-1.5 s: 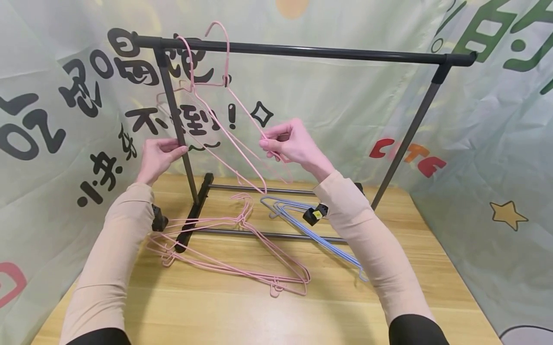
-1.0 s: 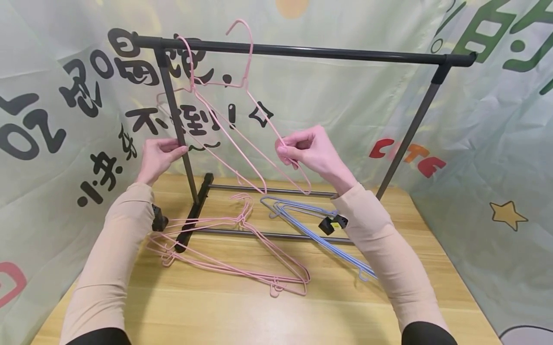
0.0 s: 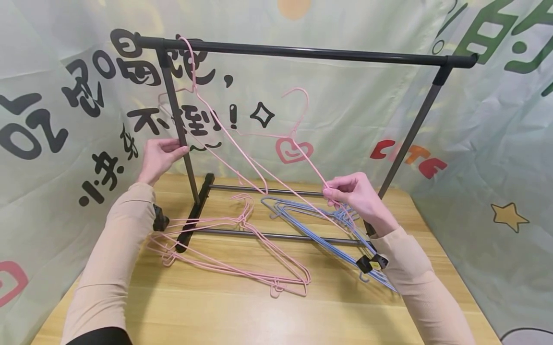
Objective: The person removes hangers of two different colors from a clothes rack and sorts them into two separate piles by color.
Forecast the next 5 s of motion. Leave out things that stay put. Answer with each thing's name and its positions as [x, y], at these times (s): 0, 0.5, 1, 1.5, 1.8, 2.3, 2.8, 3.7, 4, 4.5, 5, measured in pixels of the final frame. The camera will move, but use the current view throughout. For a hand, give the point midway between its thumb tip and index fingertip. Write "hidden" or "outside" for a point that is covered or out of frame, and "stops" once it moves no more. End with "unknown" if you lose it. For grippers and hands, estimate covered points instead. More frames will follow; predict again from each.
pink wire hanger: [293, 167] [292, 197] [273, 218] [258, 228] [244, 237] [238, 243] stops
right hand: [327, 194] [324, 220] [310, 235] [295, 242] [284, 249] [275, 251] [277, 252] [277, 255] [277, 255] [279, 248] [264, 161]

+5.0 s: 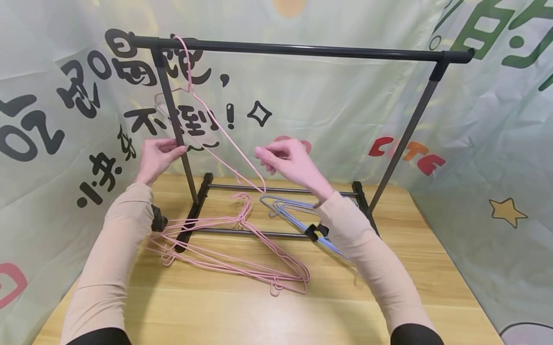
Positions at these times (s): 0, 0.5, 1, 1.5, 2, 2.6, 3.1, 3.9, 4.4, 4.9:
pink wire hanger: [204, 127] [204, 127] [203, 123] [213, 108] [238, 118] [275, 126] [271, 124] [290, 173] [264, 212] [240, 237]
right hand: [260, 160] [245, 163] [254, 154] [270, 146] [295, 157] [329, 169] [336, 172] [351, 205] [322, 231] [294, 245]

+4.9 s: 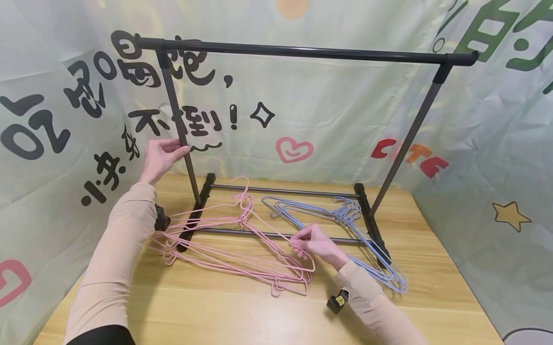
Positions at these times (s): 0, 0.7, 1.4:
right hand: [295, 246] [288, 253] [288, 257]

